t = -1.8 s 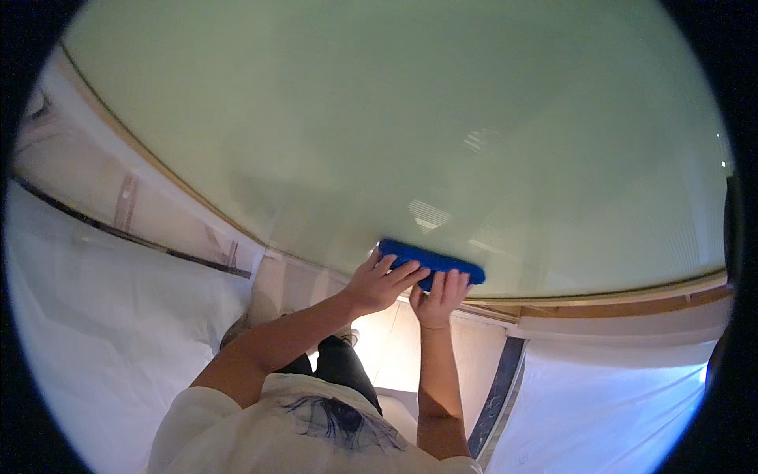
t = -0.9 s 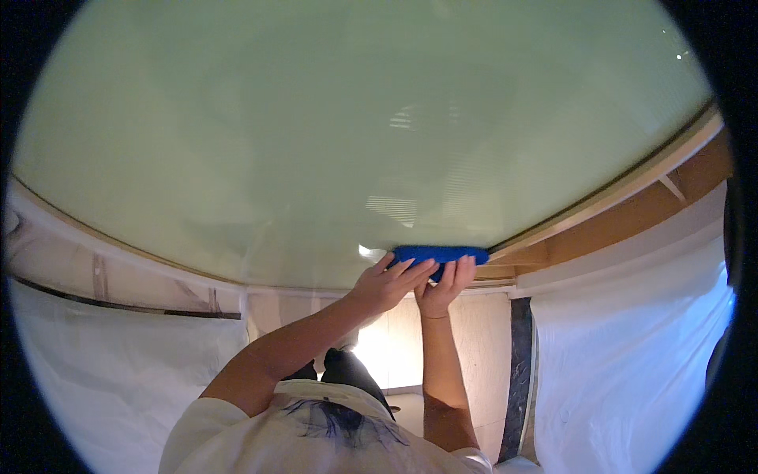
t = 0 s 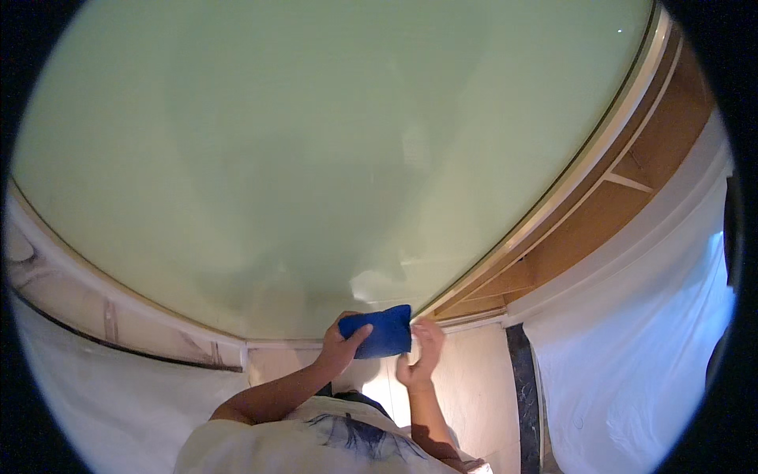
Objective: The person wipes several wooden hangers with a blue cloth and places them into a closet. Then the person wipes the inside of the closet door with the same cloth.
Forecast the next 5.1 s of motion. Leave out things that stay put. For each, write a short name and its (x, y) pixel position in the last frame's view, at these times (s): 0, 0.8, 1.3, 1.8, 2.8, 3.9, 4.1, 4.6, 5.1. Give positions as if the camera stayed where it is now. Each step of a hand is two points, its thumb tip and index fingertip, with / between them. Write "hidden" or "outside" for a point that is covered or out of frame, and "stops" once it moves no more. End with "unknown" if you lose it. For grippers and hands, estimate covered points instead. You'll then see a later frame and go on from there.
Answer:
blue cloth: (379, 331) (401, 354) (409, 347) (452, 345) (520, 322) (548, 304) (559, 300) (571, 291) (586, 286)
green glass sliding door: (314, 160) (282, 126) (278, 109) (214, 93) (517, 182) stops
green glass sliding door: hidden hidden hidden hidden (469, 96) (527, 117) (544, 129) (571, 143) (599, 143)
left hand: (370, 329)/(365, 321) (439, 316)/(447, 276) (424, 323)/(431, 286) (457, 326)/(463, 299) (502, 296)/(488, 273) (536, 278)/(526, 263) (548, 276)/(541, 263) (564, 269)/(557, 260) (581, 268)/(579, 252)
right hand: (408, 343)/(421, 326) (450, 283)/(455, 284) (444, 290)/(450, 264) (421, 275)/(404, 262) (517, 292)/(516, 271) (542, 260)/(543, 258) (558, 261)/(558, 258) (578, 251)/(577, 247) (596, 242)/(596, 239)

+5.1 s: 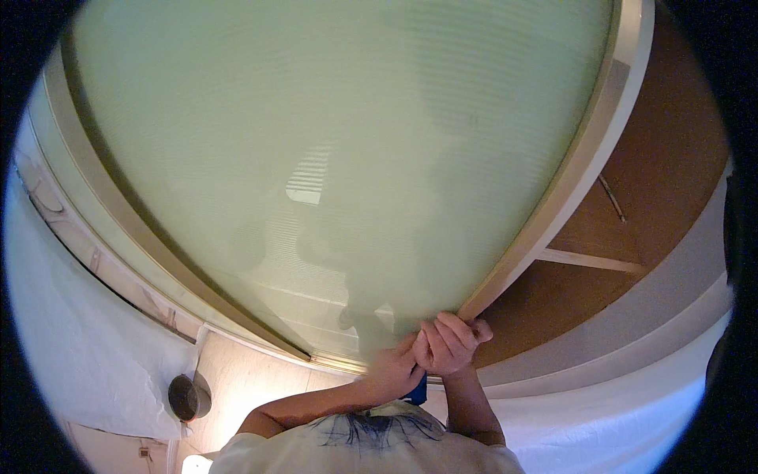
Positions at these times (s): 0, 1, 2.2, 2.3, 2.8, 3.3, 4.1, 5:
blue cloth: (417, 390) (481, 400) (497, 398) (508, 394) (551, 355) (612, 270) (613, 259) (548, 302)
green glass sliding door: (332, 166) (470, 205) (517, 215) (533, 221) stops
left hand: (423, 363)/(424, 340) (502, 370)/(509, 350) (527, 373)/(535, 359) (530, 373)/(540, 364) (542, 359)/(558, 336) (582, 296)/(596, 271) (588, 310)/(607, 281) (519, 332)/(539, 311)
right hand: (425, 333)/(427, 329) (528, 334)/(528, 334) (564, 331)/(566, 332) (559, 349)/(564, 343) (567, 351)/(576, 338) (619, 279)/(638, 277) (593, 308)/(622, 275) (525, 341)/(555, 310)

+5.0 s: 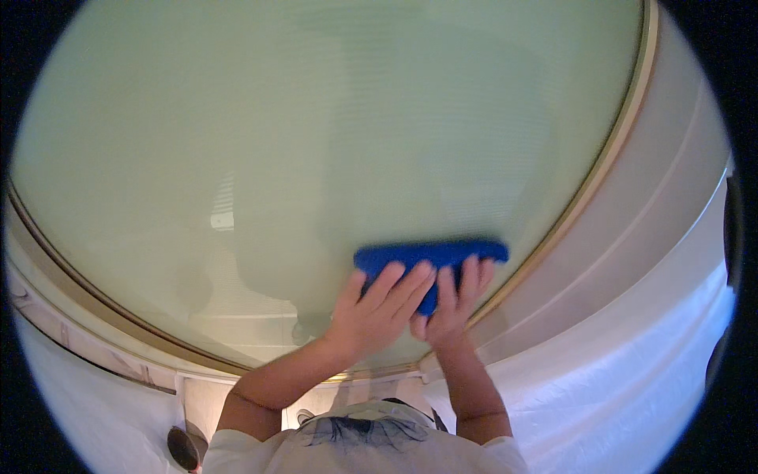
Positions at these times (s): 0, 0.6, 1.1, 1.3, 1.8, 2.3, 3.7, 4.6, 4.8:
blue cloth: (431, 261) (406, 194) (423, 232) (441, 83) (350, 289) (173, 228) (59, 212) (134, 293) (156, 313)
left hand: (407, 302)/(421, 274) (384, 266)/(390, 224) (392, 287)/(402, 254) (405, 195)/(411, 123) (326, 326)/(332, 304) (163, 289)/(151, 249) (76, 249)/(55, 225) (159, 318)/(133, 299) (181, 332)/(159, 317)
right hand: (415, 311)/(442, 267) (392, 269)/(400, 216) (405, 290)/(420, 243) (427, 200)/(446, 110) (362, 332)/(348, 303) (179, 295)/(139, 244) (61, 252)/(47, 229) (134, 318)/(119, 300) (158, 337)/(142, 317)

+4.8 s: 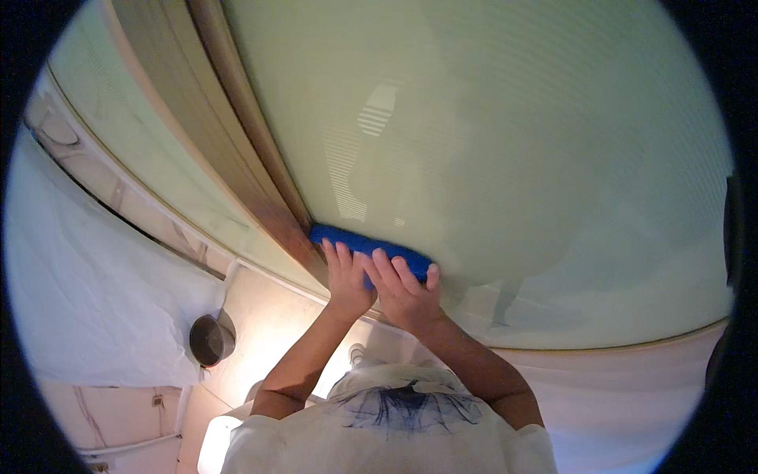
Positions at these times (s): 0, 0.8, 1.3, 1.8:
blue cloth: (370, 249) (401, 246) (464, 266) (570, 231)
left hand: (377, 269)/(366, 251) (403, 274)/(393, 250) (451, 292)/(452, 267) (538, 277)/(553, 244)
right hand: (379, 281)/(369, 257) (414, 282)/(403, 259) (474, 297)/(469, 274) (558, 277)/(571, 251)

